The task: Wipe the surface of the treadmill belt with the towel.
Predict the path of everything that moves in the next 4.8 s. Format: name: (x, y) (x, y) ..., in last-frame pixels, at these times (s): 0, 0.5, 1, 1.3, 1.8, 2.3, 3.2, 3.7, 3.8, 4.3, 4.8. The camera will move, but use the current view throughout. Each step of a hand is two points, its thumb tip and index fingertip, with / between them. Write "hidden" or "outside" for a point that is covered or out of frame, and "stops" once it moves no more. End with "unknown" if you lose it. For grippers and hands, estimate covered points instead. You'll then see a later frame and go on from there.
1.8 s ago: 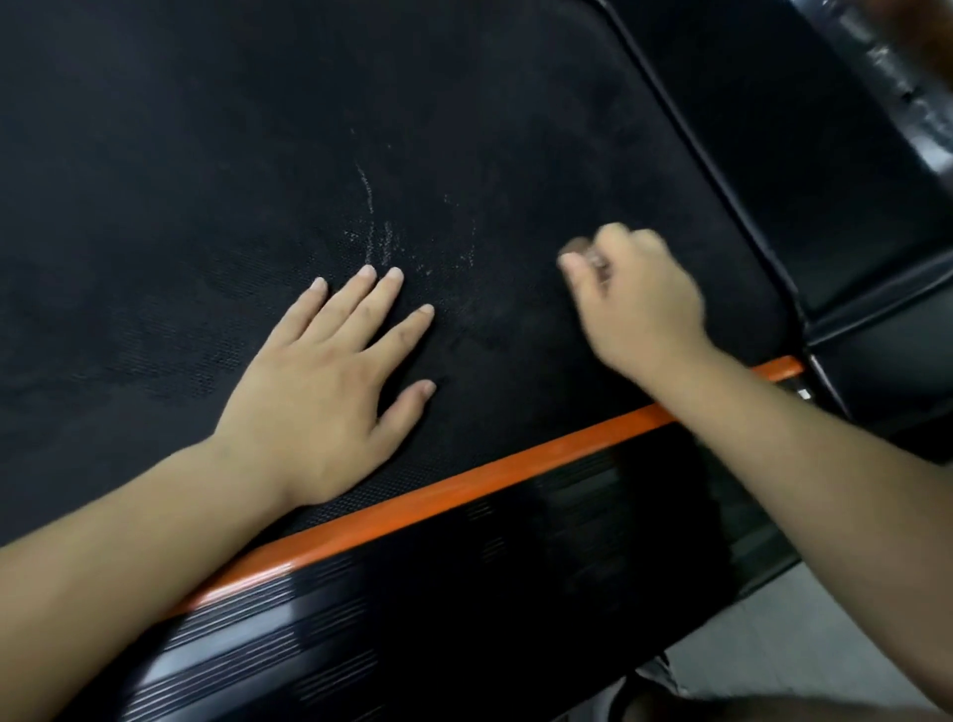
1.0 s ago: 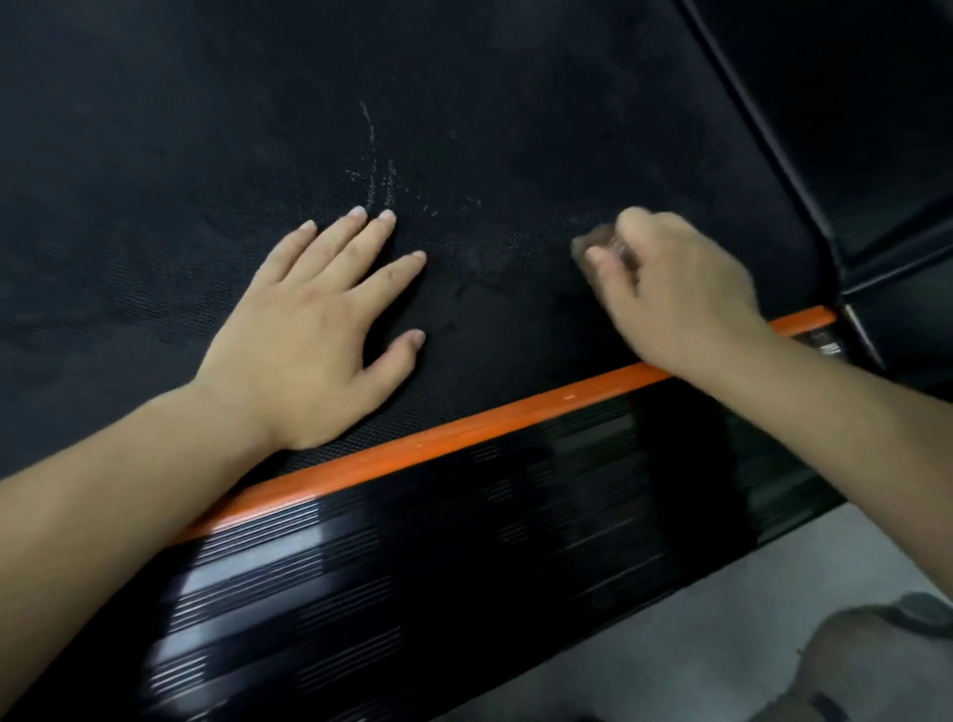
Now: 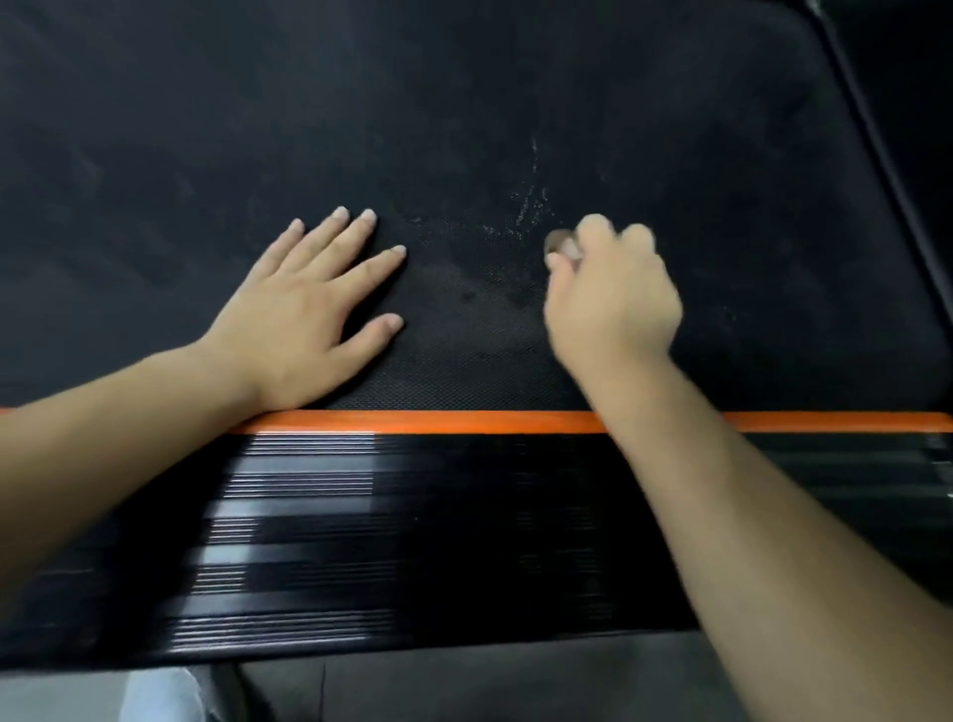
brown towel: (563, 246) (480, 315) (487, 299) (394, 249) (446, 277) (356, 323) (355, 300) (321, 253) (206, 253) (152, 232) (39, 283)
left hand: (393, 315)/(396, 245) (349, 303)/(355, 228) (345, 299)/(349, 224) (309, 291)/(314, 212) (281, 269)/(303, 210) (205, 265)/(207, 193) (158, 252)/(167, 187) outside/(40, 192) outside/(9, 194) outside outside
right hand: (557, 248)/(581, 244) (476, 328)/(513, 330) (471, 302)/(501, 309) (385, 261)/(416, 262) (430, 287)/(470, 294) (335, 350)/(375, 337) (346, 303)/(389, 313) (306, 247)/(336, 256) (196, 258)/(234, 259) (145, 234)/(177, 248) (37, 295)/(56, 308)

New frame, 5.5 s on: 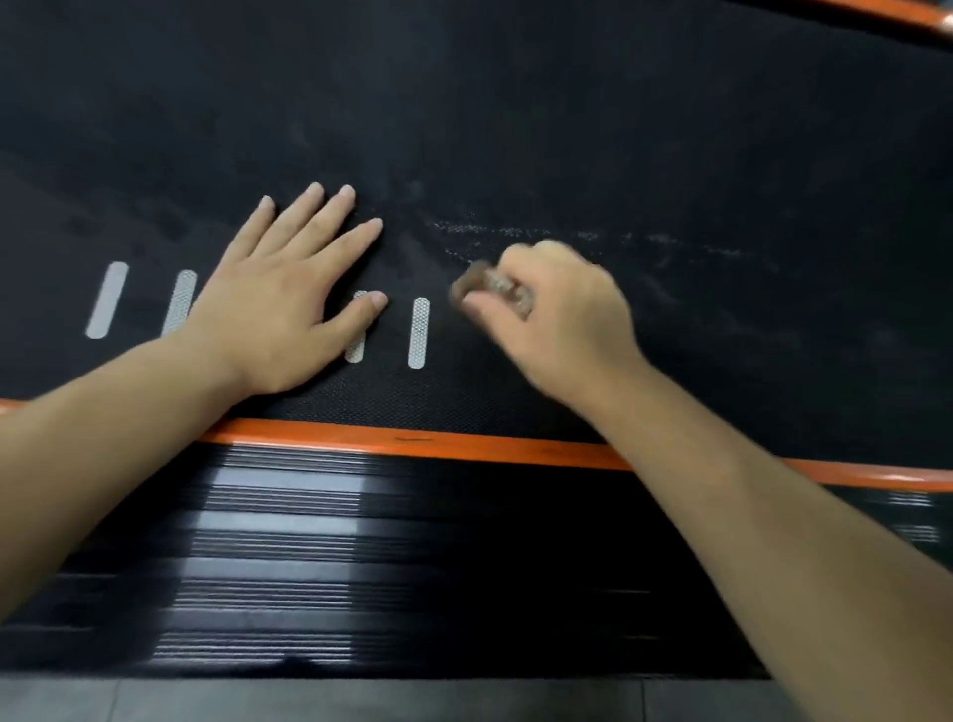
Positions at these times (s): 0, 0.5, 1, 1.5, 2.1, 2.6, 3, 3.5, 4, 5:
brown towel: (490, 286) (457, 339) (455, 210) (341, 294) (398, 318) (459, 288) (338, 228) (254, 193) (151, 268) (259, 311)
left hand: (377, 289)/(372, 217) (373, 291)/(371, 219) (367, 288)/(371, 218) (280, 284)/(299, 211) (265, 276)/(292, 216) (241, 280)/(266, 218) (144, 282)/(178, 213) (137, 266)/(144, 187) (48, 257)/(112, 187) (64, 260)/(111, 195)
right hand: (472, 293)/(509, 295) (442, 355)/(473, 342) (435, 219)/(461, 214) (320, 315)/(362, 314) (383, 323)/(411, 336) (453, 286)/(475, 306) (325, 234)/(359, 240) (242, 192)/(280, 205) (125, 283)/(180, 280) (248, 319)/(283, 335)

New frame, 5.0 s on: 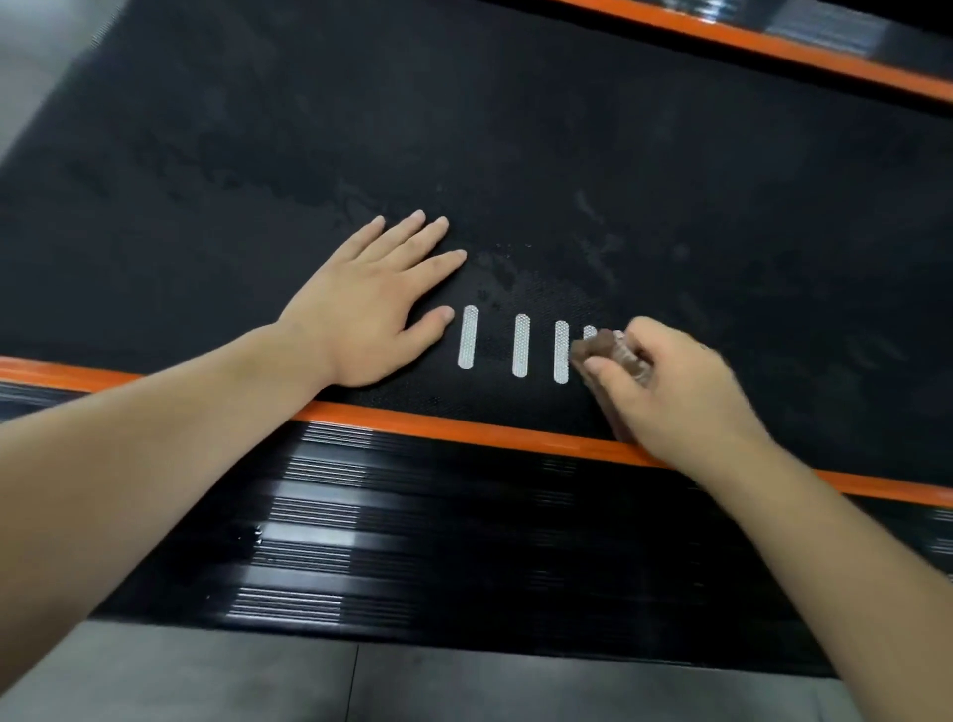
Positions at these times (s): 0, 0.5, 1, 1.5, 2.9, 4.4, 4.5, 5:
brown towel: (610, 354) (475, 265) (450, 210) (390, 224) (313, 257) (310, 293) (190, 281) (176, 214)
left hand: (448, 307)/(456, 253) (327, 281)/(329, 214) (318, 279)/(325, 218) (314, 280)/(321, 215) (87, 244)/(148, 190) (51, 232)/(131, 175) (32, 236)/(127, 185) (37, 208)/(81, 157)
right hand: (596, 361)/(635, 376) (463, 272)/(491, 277) (434, 218)/(468, 225) (382, 233)/(410, 229) (298, 266)/(325, 271) (295, 291)/(317, 315) (184, 287)/(203, 308) (158, 215)/(196, 223)

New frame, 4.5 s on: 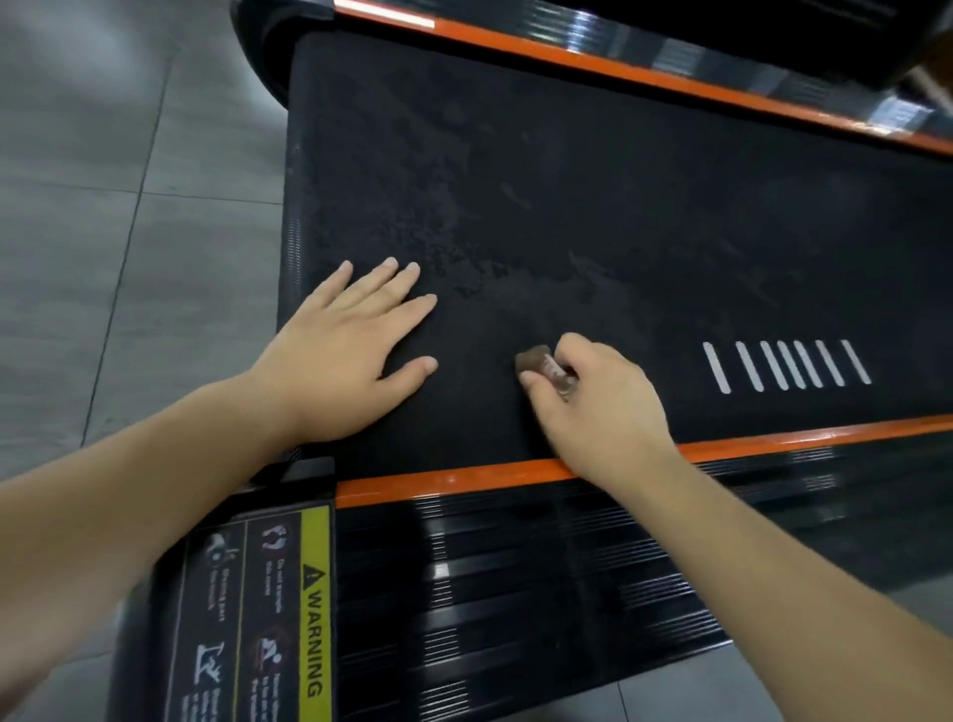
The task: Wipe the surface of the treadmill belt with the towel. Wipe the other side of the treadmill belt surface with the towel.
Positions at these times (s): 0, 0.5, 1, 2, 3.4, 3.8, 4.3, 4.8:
brown towel: (543, 366) (503, 309) (467, 336) (367, 299) (167, 390) hidden outside outside
left hand: (434, 353)/(430, 288) (389, 325)/(382, 268) (364, 313)/(379, 271) (321, 278)/(283, 240) outside unknown
right hand: (534, 372)/(572, 388) (494, 313)/(516, 314) (462, 350)/(466, 338) (347, 307)/(376, 308) (118, 401)/(183, 401) unknown

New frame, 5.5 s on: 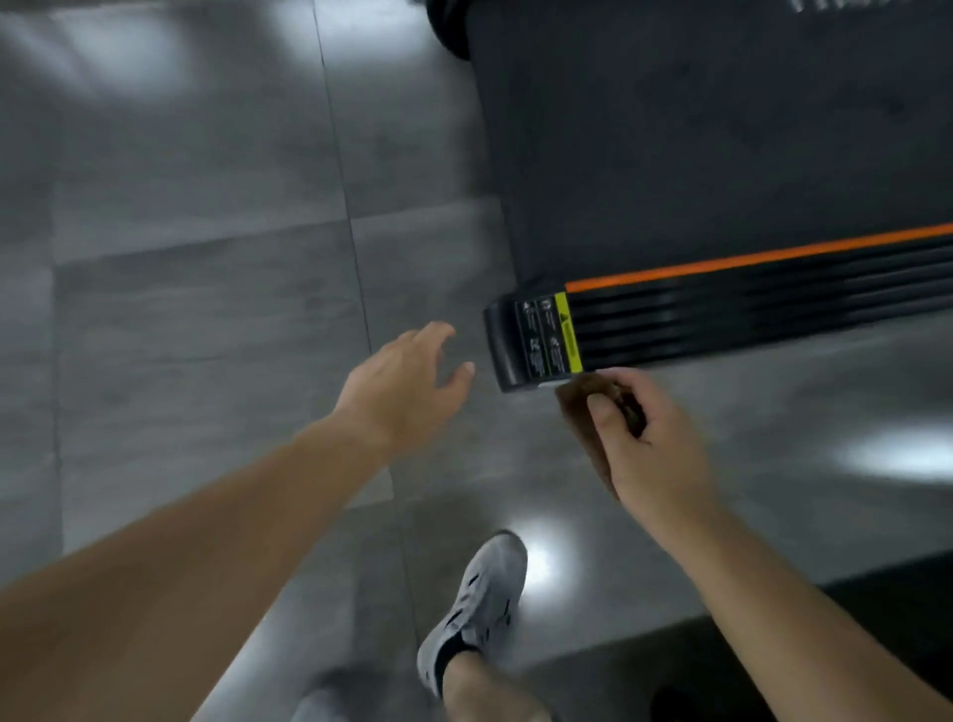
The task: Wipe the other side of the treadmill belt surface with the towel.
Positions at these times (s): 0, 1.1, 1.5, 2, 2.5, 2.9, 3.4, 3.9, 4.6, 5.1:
brown towel: (594, 408) (492, 35) (493, 54) (483, 14) (511, 7) (508, 7) (540, 10) (526, 83) (502, 47) (536, 127)
left hand: (470, 362)/(452, 329) (520, 99)/(485, 77) (519, 100)/(485, 75) (519, 100)/(485, 78) (526, 111)/(490, 86) (528, 122)/(492, 94) (528, 123)/(493, 95) (527, 150)/(495, 122) (526, 152)/(489, 139) (521, 156)/(487, 142)
right hand: (592, 397)/(584, 378) (492, 34)/(480, 15) (490, 61)/(487, 50) (482, 22)/(476, 10) (507, 16)/(501, 4) (503, 16)/(511, 6) (532, 17)/(544, 20) (523, 91)/(524, 79) (500, 54)/(503, 43) (535, 138)/(529, 125)

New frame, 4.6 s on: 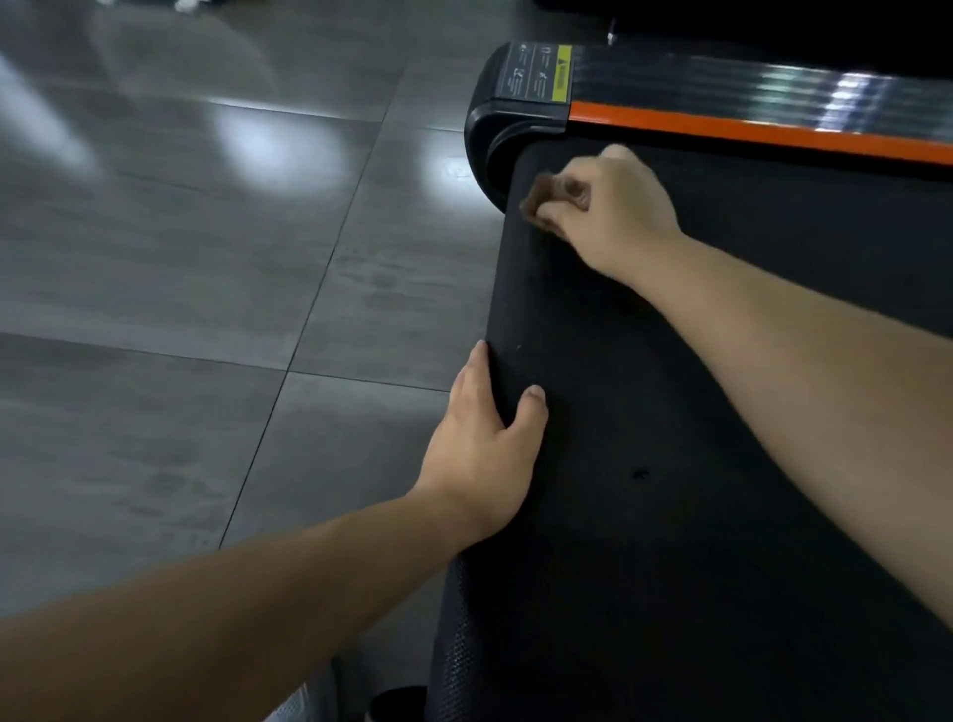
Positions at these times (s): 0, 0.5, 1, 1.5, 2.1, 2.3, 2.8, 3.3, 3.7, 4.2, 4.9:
brown towel: (549, 197) (572, 337) (625, 293) (602, 397) (522, 410) (534, 306) (584, 519) (524, 399) (476, 342) (478, 268) (462, 269)
left hand: (537, 378)/(484, 330) (527, 380)/(480, 333) (520, 377)/(482, 333) (499, 429)/(472, 376) (492, 439)/(471, 392) (485, 437)/(471, 402) (486, 441)/(483, 411) (469, 473)/(478, 438) (469, 478)/(491, 437) (490, 419)/(477, 377) (482, 427)/(488, 395)
right hand: (542, 205)/(554, 192) (561, 357)/(560, 328) (613, 300)/(636, 290) (593, 407)/(613, 382) (508, 425)/(503, 382) (514, 320)/(525, 297) (581, 528)/(575, 478) (509, 410)/(521, 378) (457, 358)/(463, 326) (470, 278)/(475, 255) (459, 270)/(471, 244)

